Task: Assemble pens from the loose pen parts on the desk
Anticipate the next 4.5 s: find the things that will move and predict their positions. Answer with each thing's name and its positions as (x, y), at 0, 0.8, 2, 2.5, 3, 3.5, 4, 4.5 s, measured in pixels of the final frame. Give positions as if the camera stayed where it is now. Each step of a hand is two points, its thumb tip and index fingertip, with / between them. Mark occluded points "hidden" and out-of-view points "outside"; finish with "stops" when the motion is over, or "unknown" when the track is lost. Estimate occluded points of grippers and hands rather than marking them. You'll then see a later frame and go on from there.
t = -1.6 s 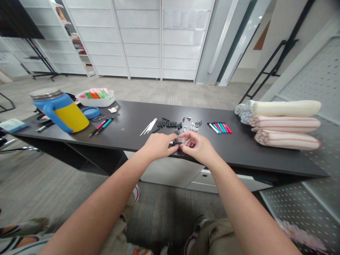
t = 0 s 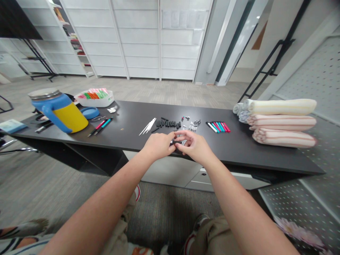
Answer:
small silver pen tip: hidden hidden hidden hidden (197, 124) (193, 131) (186, 140) (183, 140)
left hand: (174, 145)/(174, 136) (173, 144)/(173, 138) (177, 144)/(171, 143) stops
right hand: (178, 146)/(174, 135) (175, 144)/(174, 132) (199, 125)/(199, 122) (199, 124)/(199, 121) (199, 124)/(198, 125) (195, 133)/(194, 133) (186, 140)/(187, 139) (185, 141)/(184, 139)

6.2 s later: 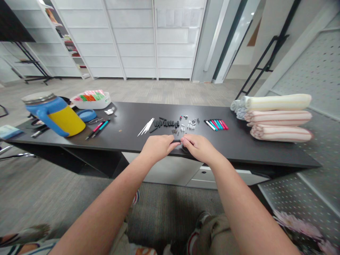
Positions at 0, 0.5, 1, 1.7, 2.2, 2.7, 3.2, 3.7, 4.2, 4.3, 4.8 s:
white pen with black grip: (176, 141) (180, 138) (178, 138) (161, 130) (165, 134) (164, 133) (164, 134) (159, 128) (163, 126) stops
left hand: (177, 144)/(170, 144) (178, 143)/(176, 137) (173, 140)/(175, 140) (160, 121)/(162, 124) (165, 124)/(166, 127) (164, 123)/(166, 126) (163, 122)/(165, 125) (156, 120)/(157, 123) (160, 121)/(158, 123) stops
right hand: (181, 140)/(188, 148) (185, 135)/(192, 146) (182, 136)/(188, 147) (180, 133)/(185, 147) (171, 147)/(176, 151) (189, 119)/(190, 119) (188, 118)/(188, 118) (170, 135)/(173, 133) (175, 133)/(177, 134) stops

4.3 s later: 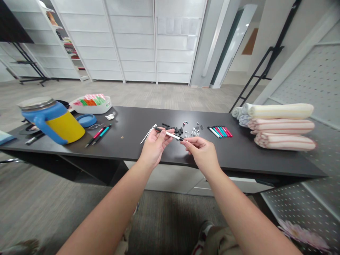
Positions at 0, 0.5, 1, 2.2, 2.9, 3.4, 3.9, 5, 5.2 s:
white pen with black grip: (169, 134) (171, 134) (170, 136) (167, 134) (167, 134) (166, 136) (168, 139) (119, 132) hidden
left hand: (167, 130)/(164, 131) (168, 130)/(165, 130) (168, 131)/(165, 130) (165, 129)/(162, 129) (165, 129)/(162, 129) (164, 130)/(164, 128) (165, 132)/(167, 130) (115, 136)/(122, 134) (111, 134)/(112, 135)
right hand: (182, 142)/(183, 142) (182, 142)/(182, 143) (182, 143)/(180, 153) (178, 146)/(178, 148) (179, 146)/(178, 150) (176, 151)/(174, 157) (174, 153)/(178, 160) (173, 155)/(175, 161) (173, 155)/(175, 161)

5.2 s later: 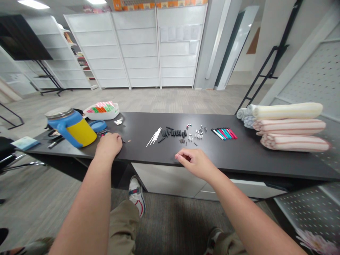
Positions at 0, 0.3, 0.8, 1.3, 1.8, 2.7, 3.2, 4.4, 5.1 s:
pink pen barrel: (233, 133) (233, 133) (233, 133) (233, 132) (243, 137) (249, 137) (211, 136) (209, 135) (204, 136)
pink pen barrel: (231, 133) (231, 133) (231, 133) (230, 132) (241, 136) (241, 138) stops
thin white ink refill: hidden hidden hidden hidden hidden (155, 136) (159, 130) (175, 140) (178, 142)
left hand: (120, 137)/(120, 138) (121, 137)/(119, 139) (122, 138)/(120, 139) (125, 136)/(125, 137) (150, 141)/(149, 144) (146, 141)/(145, 142) (153, 133)/(153, 132) (166, 133)/(165, 139) (169, 134)/(167, 141)
right hand: (177, 156)/(179, 163) (177, 156)/(179, 163) (210, 137)/(208, 138) (234, 137)/(232, 137) (242, 141)/(244, 142) (247, 138)/(250, 141) (202, 138)/(202, 138) (201, 137)/(203, 134) (195, 137)/(196, 138)

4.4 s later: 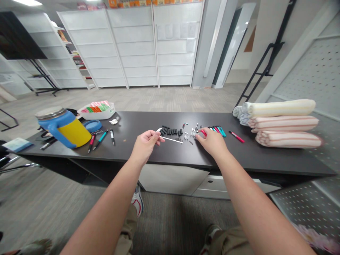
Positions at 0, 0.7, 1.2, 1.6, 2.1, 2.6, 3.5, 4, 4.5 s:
pink pen barrel: (204, 133) (199, 134) (195, 135) (194, 135) (192, 137) (192, 136) (206, 132) (202, 133) (192, 134)
thin white ink refill: (170, 140) (173, 141) (174, 143) (175, 144) stops
left hand: (160, 132)/(160, 139) (164, 133)/(162, 140) (165, 134)/(163, 141) (166, 135)/(164, 142) (168, 136)/(165, 143) stops
right hand: (197, 136)/(199, 133) (191, 135)/(191, 137) (190, 137)/(191, 138) (189, 137)/(190, 139) (187, 139)/(188, 140) (188, 137)/(191, 140) (197, 129)/(197, 133) (192, 132)/(193, 135) (187, 134)/(186, 136)

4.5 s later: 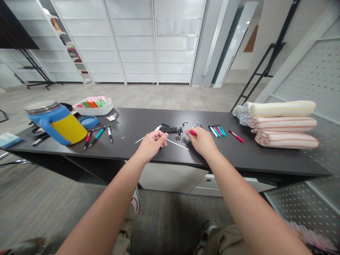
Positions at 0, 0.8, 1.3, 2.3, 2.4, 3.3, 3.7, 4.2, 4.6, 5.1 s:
pink pen barrel: (193, 133) (192, 134) (195, 133) (245, 124) (254, 124) (204, 132) (190, 135) (195, 132) stops
thin white ink refill: (176, 144) (176, 145) (177, 146) (176, 145) (176, 144) (169, 133) (166, 137) (156, 145) stops
left hand: (169, 134)/(165, 141) (169, 135)/(166, 142) (171, 136)/(166, 143) (169, 135)/(165, 141) (168, 134)/(165, 140) (159, 126)/(158, 132) (159, 127)/(154, 134) (156, 124)/(155, 132) stops
right hand: (188, 133)/(186, 134) (187, 134)/(185, 135) (189, 132)/(189, 135) (230, 119)/(231, 121) (239, 119)/(239, 121) (195, 132)/(195, 133) (184, 134)/(182, 136) (188, 132)/(186, 133) (187, 132)/(186, 133) (190, 131)/(189, 132)

